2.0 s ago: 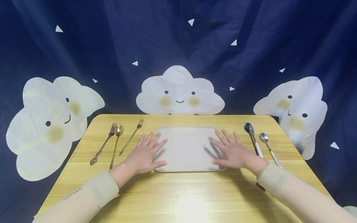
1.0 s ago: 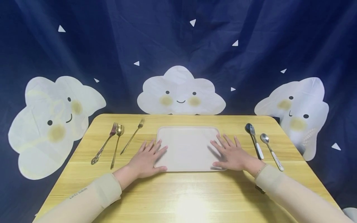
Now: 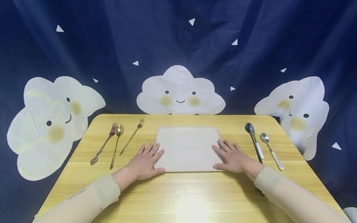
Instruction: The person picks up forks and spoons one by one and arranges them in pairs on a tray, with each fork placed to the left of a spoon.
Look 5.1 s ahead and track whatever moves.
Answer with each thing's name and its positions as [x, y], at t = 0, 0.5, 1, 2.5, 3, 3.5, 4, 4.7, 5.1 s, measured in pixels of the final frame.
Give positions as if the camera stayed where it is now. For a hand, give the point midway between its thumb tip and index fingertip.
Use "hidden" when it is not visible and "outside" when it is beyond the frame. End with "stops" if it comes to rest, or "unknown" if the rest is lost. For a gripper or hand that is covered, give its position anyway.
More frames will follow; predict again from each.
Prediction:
left hand: [163, 161] [163, 159] [159, 157] [155, 152] [155, 154] [154, 154] [154, 154] [148, 146] [142, 138]
right hand: [213, 156] [214, 153] [216, 152] [224, 154] stops

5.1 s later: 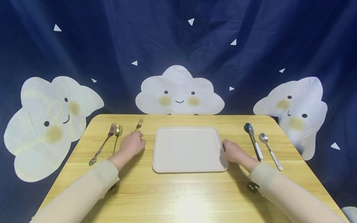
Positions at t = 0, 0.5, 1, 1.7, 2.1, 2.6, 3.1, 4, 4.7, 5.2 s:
slim gold fork: [136, 131] [136, 131] [136, 131] [131, 138] [132, 137] [134, 138] [136, 142] [141, 147] [147, 149] [150, 150]
left hand: [141, 138] [137, 132] [132, 132] [131, 134] [131, 133] [133, 137] [135, 140] [140, 145] [146, 146] [149, 145]

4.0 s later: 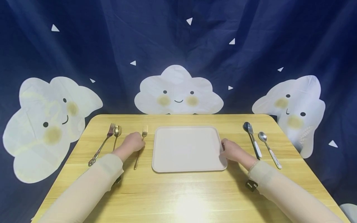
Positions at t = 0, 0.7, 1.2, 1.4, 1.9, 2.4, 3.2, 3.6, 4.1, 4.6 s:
slim gold fork: [141, 147] [146, 149] [150, 150] [151, 150] [155, 149] [159, 149] stops
left hand: [139, 145] [145, 146] [148, 145] [150, 145] [155, 145] [159, 145] stops

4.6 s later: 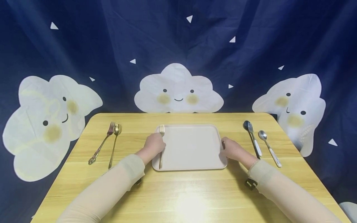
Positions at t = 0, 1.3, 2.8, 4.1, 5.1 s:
left hand: [160, 144] [160, 146] [141, 138] [119, 137] [114, 141]

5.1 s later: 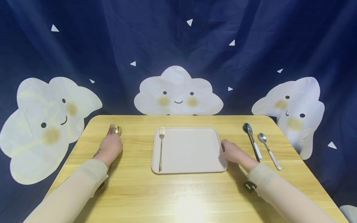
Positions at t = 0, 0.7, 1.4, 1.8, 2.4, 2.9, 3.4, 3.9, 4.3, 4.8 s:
gold spoon: [114, 147] [119, 148] [126, 148] [128, 149] [134, 148] [141, 147] [147, 149] [152, 148] [153, 150] [158, 151]
left hand: [113, 143] [114, 144] [119, 145] [123, 147] [130, 145] [136, 145] [143, 145] [148, 145] [152, 145] [157, 145]

